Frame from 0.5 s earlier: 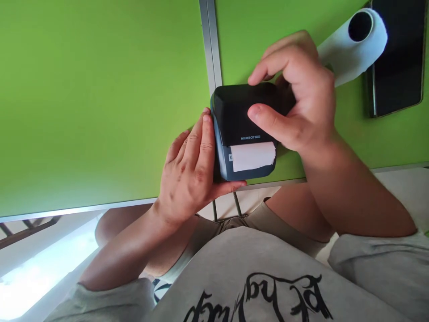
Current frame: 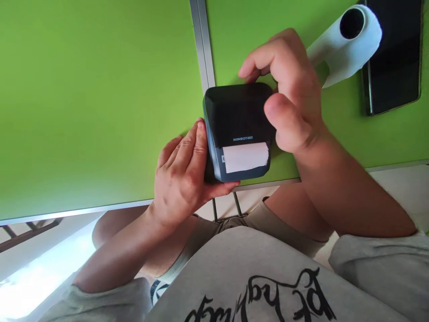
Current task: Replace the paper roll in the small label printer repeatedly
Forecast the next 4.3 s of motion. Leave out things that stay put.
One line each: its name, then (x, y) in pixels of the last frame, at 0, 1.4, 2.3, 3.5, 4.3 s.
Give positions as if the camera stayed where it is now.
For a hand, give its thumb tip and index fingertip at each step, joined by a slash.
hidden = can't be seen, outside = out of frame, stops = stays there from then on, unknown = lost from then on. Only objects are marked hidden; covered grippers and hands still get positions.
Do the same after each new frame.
white paper roll with narrow core: hidden (242, 123) hidden (302, 78) (302, 78)
white paper roll with wide black core: (339, 39) (339, 39) (339, 39) (339, 39) (251, 137)
left hand: (241, 190)/(210, 120) (191, 108)/(195, 93) (192, 111)/(201, 108) (190, 110)/(197, 108) (195, 112)/(201, 107)
right hand: (264, 108)/(239, 91) (300, 8)/(273, 50) unknown

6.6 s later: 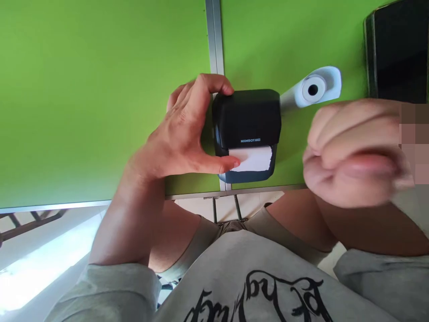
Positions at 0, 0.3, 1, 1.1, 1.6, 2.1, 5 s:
left hand: (243, 168)/(234, 100) (240, 128)/(232, 99) (242, 139)/(235, 97) (240, 138)/(235, 97) (248, 143)/(233, 98) (245, 133)/(234, 95) (217, 145)/(221, 101)

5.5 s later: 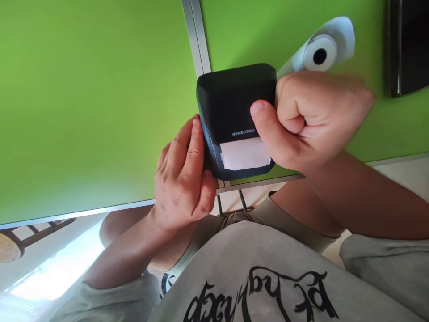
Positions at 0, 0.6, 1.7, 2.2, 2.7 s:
white paper roll with wide black core: hidden hidden (243, 143) (243, 143) (228, 123)
left hand: (211, 175)/(208, 115) (242, 193)/(213, 121) (206, 186)/(214, 139) (203, 177)/(212, 129) (199, 174)/(211, 129)
right hand: (255, 103)/(310, 135) (279, 115)/(291, 134) unknown

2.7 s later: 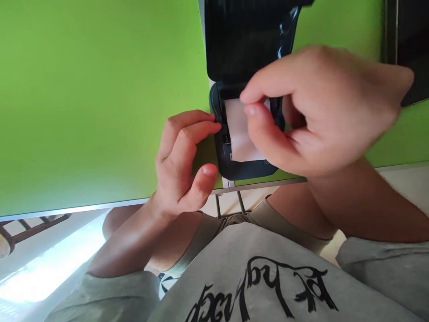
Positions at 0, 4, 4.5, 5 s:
white paper roll with narrow core: hidden (306, 72) (306, 76) (314, 79)
white paper roll with wide black core: (241, 123) (382, 0) stops
right hand: (250, 104)/(232, 118) (280, 93)/(295, 63) (280, 93)/(287, 76) (286, 95)/(307, 65)

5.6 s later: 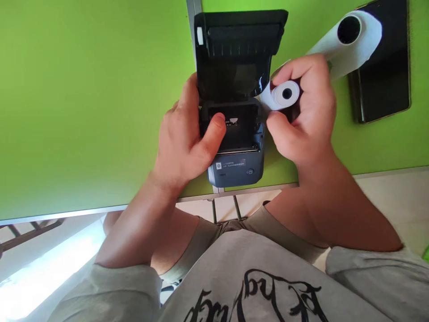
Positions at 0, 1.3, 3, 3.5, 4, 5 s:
white paper roll with narrow core: (280, 96) (283, 86) (235, 125) (236, 143) hidden hidden
left hand: (223, 116)/(218, 98) (222, 118)/(218, 102) (213, 112)/(210, 90) unknown
right hand: (267, 113)/(276, 95) (272, 105)/(280, 58) (249, 131)/(246, 134) (238, 164)/(247, 170) (302, 95)/(307, 88) (233, 153)/(230, 105)

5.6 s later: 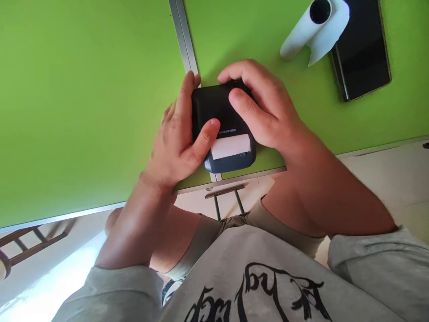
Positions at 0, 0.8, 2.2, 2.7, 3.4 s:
left hand: (220, 128)/(200, 68) (234, 181)/(199, 114) (235, 181)/(198, 119) (233, 179)/(195, 121) (233, 182)/(195, 121)
right hand: (224, 95)/(218, 96) (223, 94)/(218, 98) (222, 86)/(227, 85) (212, 136)/(201, 119) (229, 105)/(225, 98)

